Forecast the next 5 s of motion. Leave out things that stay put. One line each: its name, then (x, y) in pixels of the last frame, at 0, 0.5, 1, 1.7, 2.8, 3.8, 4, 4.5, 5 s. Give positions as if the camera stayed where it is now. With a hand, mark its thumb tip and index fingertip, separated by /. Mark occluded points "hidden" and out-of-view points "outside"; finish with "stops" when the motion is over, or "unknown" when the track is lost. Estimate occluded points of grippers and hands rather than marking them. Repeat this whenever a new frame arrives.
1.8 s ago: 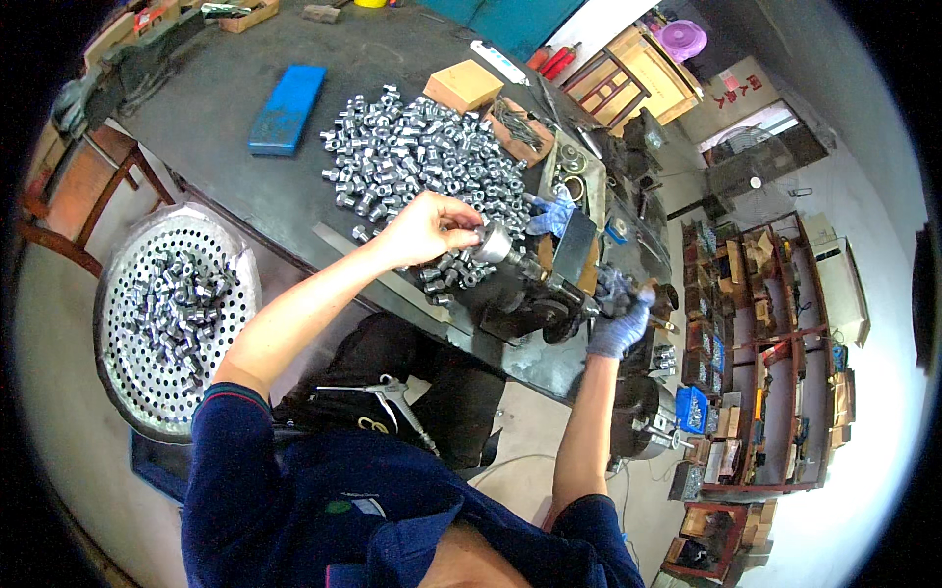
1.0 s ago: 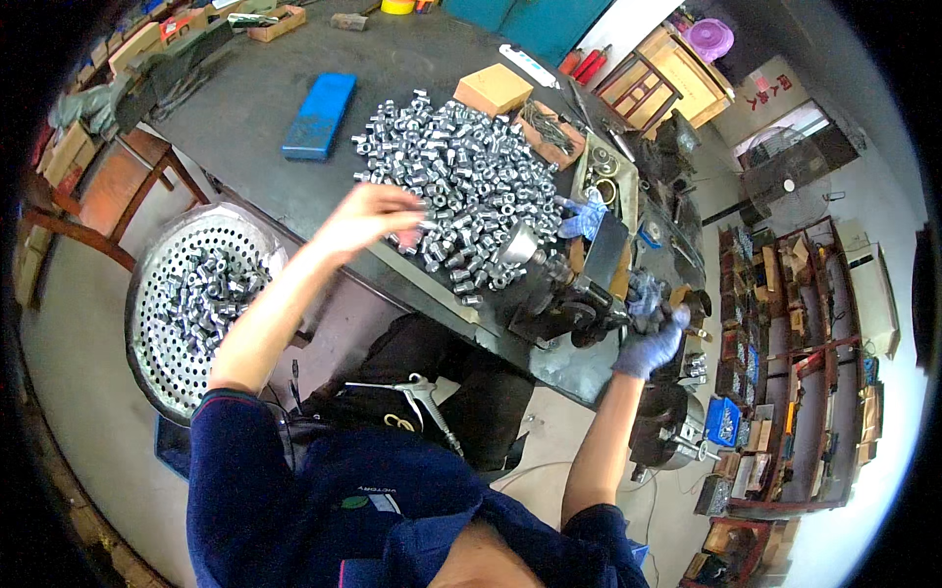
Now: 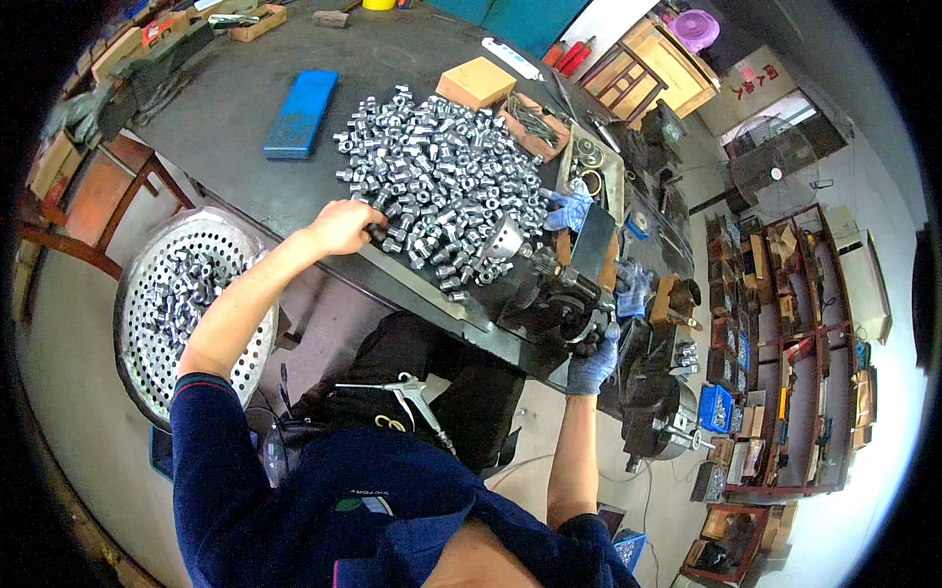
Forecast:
black machine crank handle: (592, 335) (594, 338) (598, 347) (626, 301) (630, 301) (626, 341) (600, 353) (590, 343) (593, 344)
small steel fitting: (377, 229) (484, 227) (489, 231) (489, 232) (486, 224) (176, 270) hidden hidden hidden
small steel fitting: hidden hidden hidden hidden hidden hidden hidden (399, 250) (466, 230)
left hand: (366, 237)/(381, 222) (471, 229)/(477, 223) (484, 236)/(497, 225) (482, 243)/(495, 222) (490, 221)/(491, 223) (183, 270)/(179, 254) (293, 244)/(279, 236) (400, 262)/(396, 245) (457, 231)/(463, 223)
right hand: (616, 327)/(604, 324) (616, 331)/(606, 316) (625, 340)/(610, 339) (661, 279)/(646, 272) (662, 284)/(647, 283) (667, 332)/(650, 328) (631, 345)/(617, 347) (618, 335)/(602, 337) (620, 335)/(607, 335)

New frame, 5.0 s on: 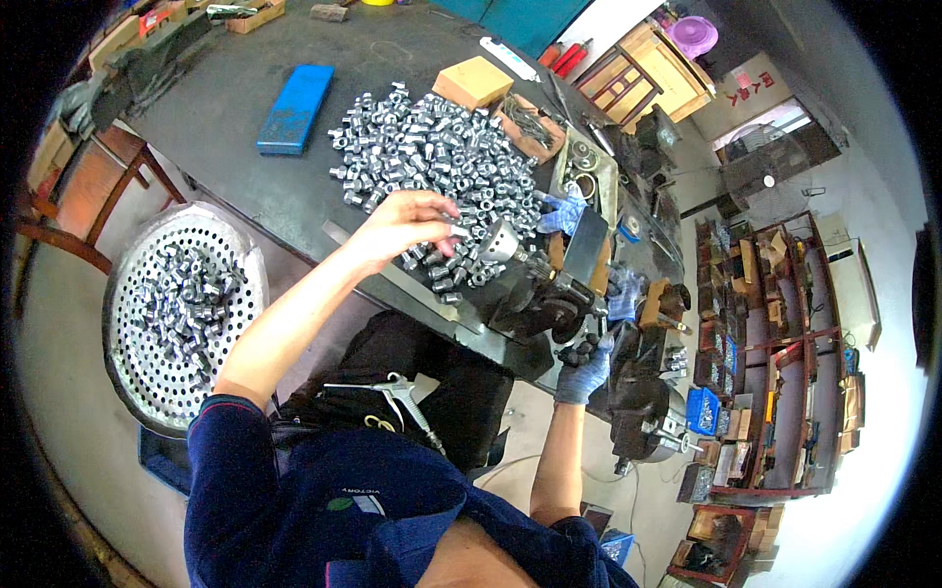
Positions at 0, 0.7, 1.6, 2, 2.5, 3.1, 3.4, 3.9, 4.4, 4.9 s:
black machine crank handle: (583, 345) (584, 346) (586, 344) (626, 321) (583, 326) (619, 335) (587, 322) (618, 344) (581, 337) (583, 342)
small steel fitting: (459, 231) (481, 232) (484, 229) (480, 235) (485, 230) (484, 228) (471, 228) (162, 287) hidden hidden
left hand: (450, 231)/(455, 224) (476, 229)/(478, 235) (481, 226)/(485, 229) (467, 245)/(485, 228) (477, 241)/(485, 223) (488, 219)/(483, 237) (473, 218)/(467, 240) (171, 286)/(162, 284) (398, 253)/(396, 234) (377, 242)/(375, 226)
right hand: (610, 337)/(598, 337) (614, 335)/(595, 338) (617, 335)/(597, 340) (664, 304)/(642, 303) (600, 309)/(592, 299) (662, 320)/(644, 311) (604, 311)/(594, 299) (658, 331)/(639, 331) (608, 329)/(597, 319) (608, 331)/(596, 323)

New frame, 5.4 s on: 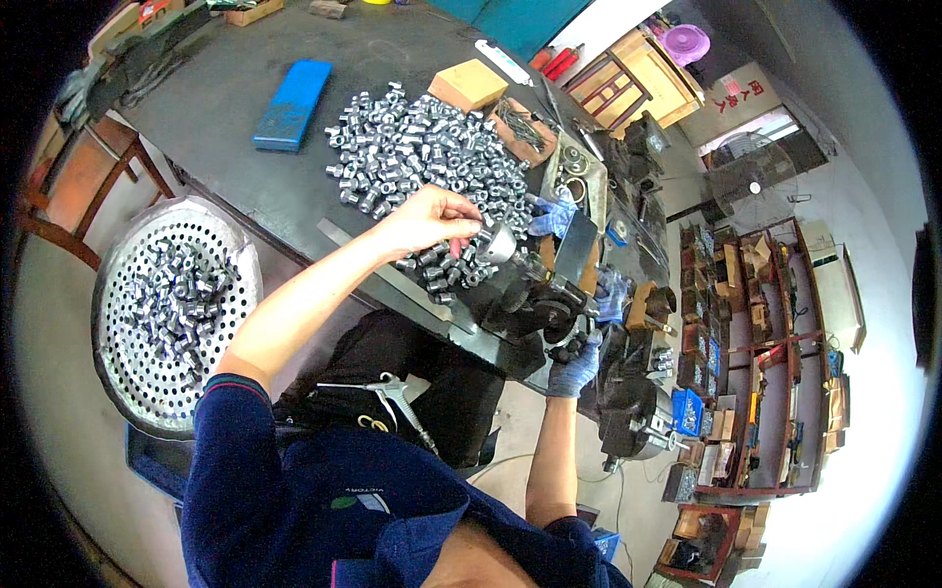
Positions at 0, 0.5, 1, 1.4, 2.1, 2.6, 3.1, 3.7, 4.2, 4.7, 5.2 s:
black machine crank handle: (573, 341) (589, 351) (604, 340) (615, 309) (591, 350) (572, 329) (586, 355) (562, 344) (558, 345) stops
small steel fitting: (481, 231) (480, 234) (479, 233) (478, 233) (477, 234) (475, 230) (455, 226) (152, 279) hidden hidden hidden
left hand: (476, 230)/(482, 228) (478, 236)/(485, 230) (473, 234)/(485, 228) (467, 241)/(484, 230) (467, 246)/(483, 226) (478, 222)/(460, 246) (457, 209)/(440, 235) (165, 263)/(153, 270) (486, 201)/(505, 189) (550, 271)/(575, 254) (559, 260)/(572, 239)
right hand: (598, 333)/(585, 337) (621, 344)/(603, 344) (642, 330)/(622, 332) (653, 289)/(631, 294) (626, 339)/(604, 342) (591, 310)/(582, 304) (626, 346)/(607, 343) (589, 334)/(570, 335) (586, 338)/(569, 339) (581, 344)/(564, 342) (581, 345)/(565, 341)

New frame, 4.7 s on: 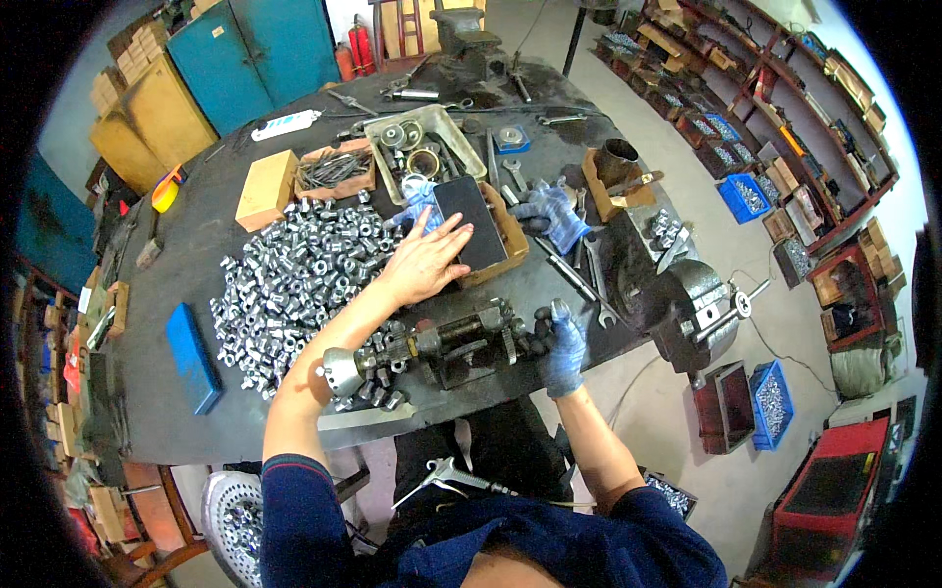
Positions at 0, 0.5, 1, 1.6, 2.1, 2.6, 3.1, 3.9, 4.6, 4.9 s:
black machine crank handle: (540, 334) (540, 333) (540, 330) (543, 328) (548, 323) (547, 323) (549, 311) (563, 300) (544, 302) (534, 248)
small steel fitting: hidden hidden hidden hidden (321, 382) (309, 392) (342, 359) stops
left hand: (464, 270)/(469, 230) (459, 255)/(452, 221) (327, 329)/(320, 306) (319, 395)/(313, 381) (327, 395)/(317, 380) (318, 396)/(305, 390) (333, 361)/(338, 347) (341, 369)/(339, 348) (341, 364)/(341, 348) (330, 347)/(347, 358)
right hand: (558, 306)/(541, 317) (558, 306)/(540, 316) (559, 303)/(541, 315) (565, 296)/(554, 305) (566, 294)/(550, 303) (569, 290)/(555, 298) (567, 281)/(549, 289) (592, 253)/(572, 270) (554, 275)/(540, 276) (531, 214)/(528, 213)

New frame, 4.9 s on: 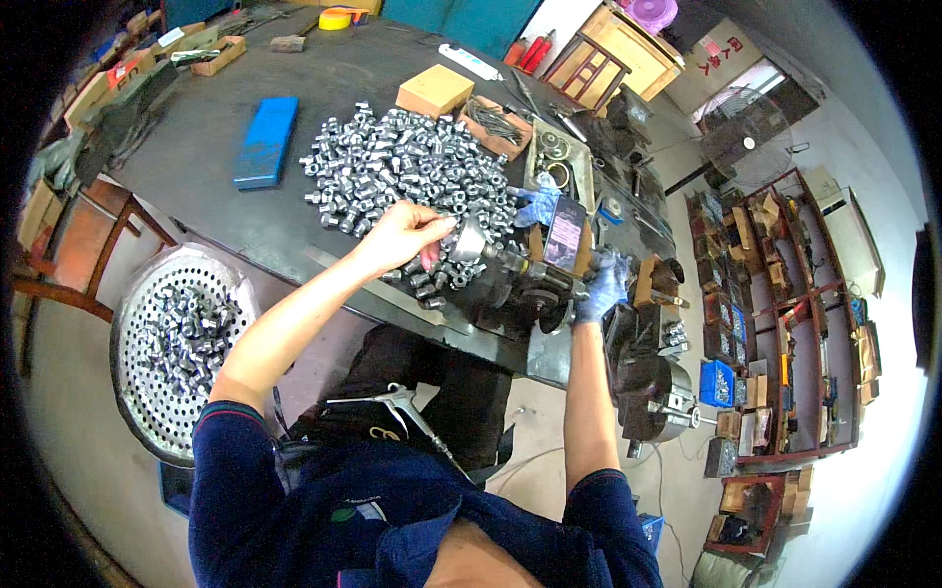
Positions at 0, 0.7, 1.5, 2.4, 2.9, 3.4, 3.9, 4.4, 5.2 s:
black machine crank handle: (592, 282) (594, 286) (571, 320) (572, 332) (572, 320) (605, 318) (577, 299) (607, 310) (602, 328)
small steel fitting: (449, 234) (375, 235) hidden hidden hidden hidden hidden hidden hidden
small steel fitting: hidden hidden (403, 271) (450, 234) (447, 235) (446, 237) (449, 236) (444, 237) (191, 301)
left hand: (451, 223)/(445, 243) (371, 216)/(363, 244) (390, 290)/(391, 279) (445, 229)/(452, 228) (446, 226)/(449, 236) (438, 245)/(455, 225) (444, 251)/(458, 228) (445, 232)/(446, 243) (201, 303)/(197, 298)
right hand: (607, 259)/(604, 258) (610, 265)/(602, 262) (594, 309)/(582, 303) (602, 317)/(585, 322) (595, 304)/(582, 297) (645, 300)/(623, 305) (585, 274)/(582, 276) (648, 291)/(628, 292) (641, 312)/(620, 317)

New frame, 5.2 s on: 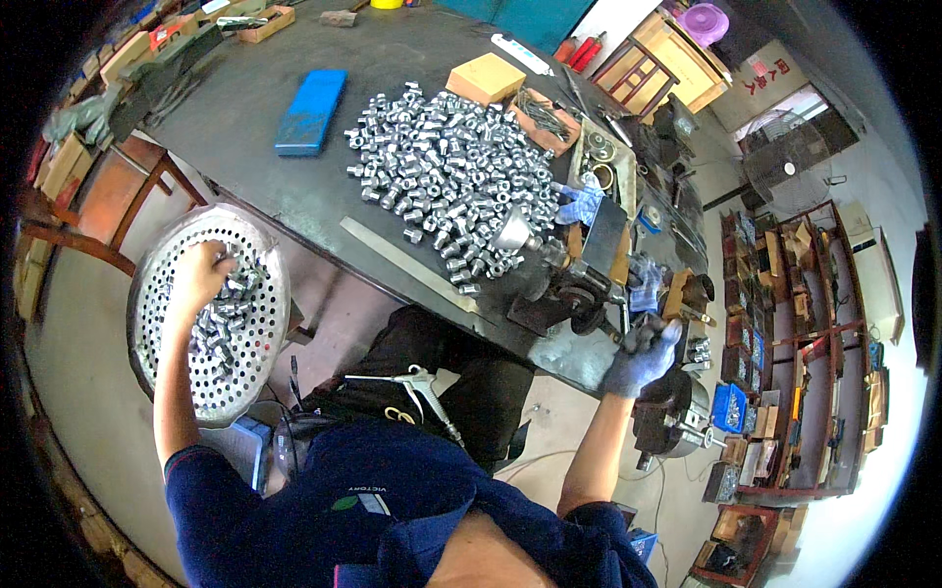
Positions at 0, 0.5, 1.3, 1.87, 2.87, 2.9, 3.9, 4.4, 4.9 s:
black machine crank handle: (636, 335) (602, 327) (603, 333) (643, 287) (635, 338) (629, 343) (604, 323) stops
small steel fitting: hidden (426, 232) (500, 222) (500, 222) (498, 219) (498, 219) hidden hidden hidden
small steel fitting: hidden hidden hidden hidden hidden hidden hidden (477, 269) (498, 222)
left hand: (233, 259)/(229, 254) (423, 252)/(419, 230) (497, 216)/(502, 213) (496, 233)/(506, 212) (499, 207)/(495, 225) (500, 207)/(497, 224) (417, 276)/(420, 268) (469, 292)/(466, 278) (495, 216)/(501, 215)
right hand: (676, 325)/(655, 327) (627, 314)/(617, 309) (634, 322)/(615, 324) (679, 271)/(661, 264) (674, 325)/(654, 325) (667, 331)/(648, 331) (631, 315)/(616, 311) stops

